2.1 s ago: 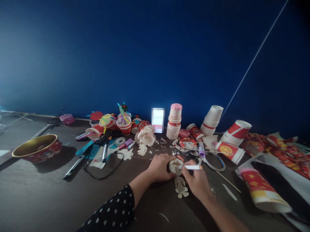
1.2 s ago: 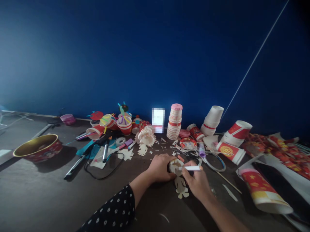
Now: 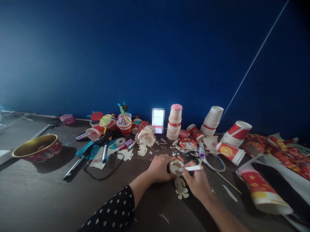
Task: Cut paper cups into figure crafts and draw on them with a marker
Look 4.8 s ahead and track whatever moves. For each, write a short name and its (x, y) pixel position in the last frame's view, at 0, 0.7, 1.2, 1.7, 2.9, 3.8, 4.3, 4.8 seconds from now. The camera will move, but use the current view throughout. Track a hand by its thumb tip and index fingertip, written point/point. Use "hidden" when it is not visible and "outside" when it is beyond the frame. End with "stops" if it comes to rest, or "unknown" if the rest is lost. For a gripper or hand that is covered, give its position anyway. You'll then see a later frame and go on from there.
right hand: (183, 167)/(184, 171) (184, 167)/(185, 170) (184, 166)/(185, 170) (185, 166)/(186, 170) (185, 167)/(186, 170) (186, 166)/(187, 170) (191, 166)/(190, 170) (187, 166)/(187, 170)

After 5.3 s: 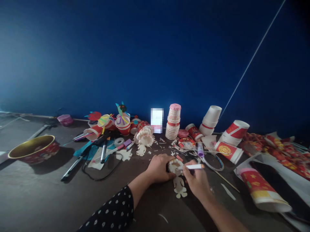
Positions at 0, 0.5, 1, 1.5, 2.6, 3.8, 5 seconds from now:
right hand: (184, 165)/(185, 169) (183, 165)/(184, 168) (182, 165)/(183, 169) (183, 167)/(183, 170) (183, 166)/(184, 170) (186, 165)/(186, 169) (190, 161)/(190, 165)

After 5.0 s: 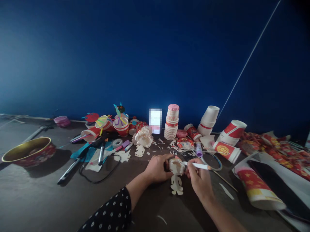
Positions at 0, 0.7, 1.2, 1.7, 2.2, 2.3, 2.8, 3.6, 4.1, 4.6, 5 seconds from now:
right hand: (188, 162)/(188, 166) (188, 164)/(188, 165) (182, 166)/(183, 170) stops

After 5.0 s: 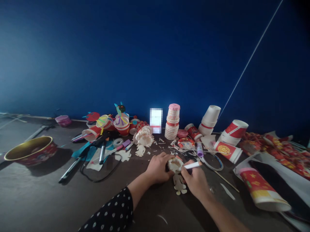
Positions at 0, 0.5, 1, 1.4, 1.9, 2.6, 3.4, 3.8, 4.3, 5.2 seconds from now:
white paper-cup figure cutout: (178, 175) (178, 175) (178, 175) (178, 174) (178, 175) (178, 175) (180, 170) (181, 167) stops
white marker with orange tip: (191, 166) (193, 166) (191, 166) (192, 165) (194, 166) (192, 165) (196, 167) stops
left hand: (173, 174)/(175, 157) (173, 174)/(175, 157) (173, 174)/(175, 158) (173, 174)/(175, 157) (172, 174)/(175, 157) (173, 174)/(175, 157) (174, 167)/(177, 154) (174, 159)/(174, 150) (175, 159)/(176, 154) (177, 163)/(177, 155)
right hand: (183, 166)/(183, 170) (184, 165)/(184, 169) (182, 166)/(183, 169) (183, 165)/(184, 169) (184, 164)/(185, 169) (183, 166)/(185, 169) (186, 162)/(187, 158) (188, 160)/(190, 157) stops

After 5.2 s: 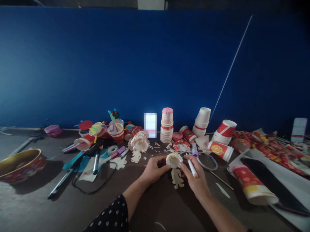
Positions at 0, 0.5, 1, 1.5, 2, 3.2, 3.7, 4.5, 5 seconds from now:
white paper-cup figure cutout: (176, 169) (175, 171) (175, 172) (174, 173) (173, 177) (169, 177) stops
white marker with orange tip: (192, 168) (192, 167) (191, 167) (190, 169) (188, 171) (194, 158) (189, 169) (184, 169) (181, 166)
left hand: (172, 167)/(173, 158) (171, 165)/(173, 159) (170, 162)/(172, 158) (170, 161)/(167, 152) (169, 162)/(171, 160) (165, 160)/(166, 154) (167, 158)/(171, 151) (169, 161)/(174, 153) (162, 153)/(170, 151)
right hand: (182, 163)/(183, 158) (181, 163)/(183, 158) (181, 163)/(183, 158) (179, 164)/(182, 159) (177, 167)/(179, 161) (190, 160)/(188, 149) (193, 171)/(191, 172) (187, 171)/(185, 171) (182, 168)/(176, 158)

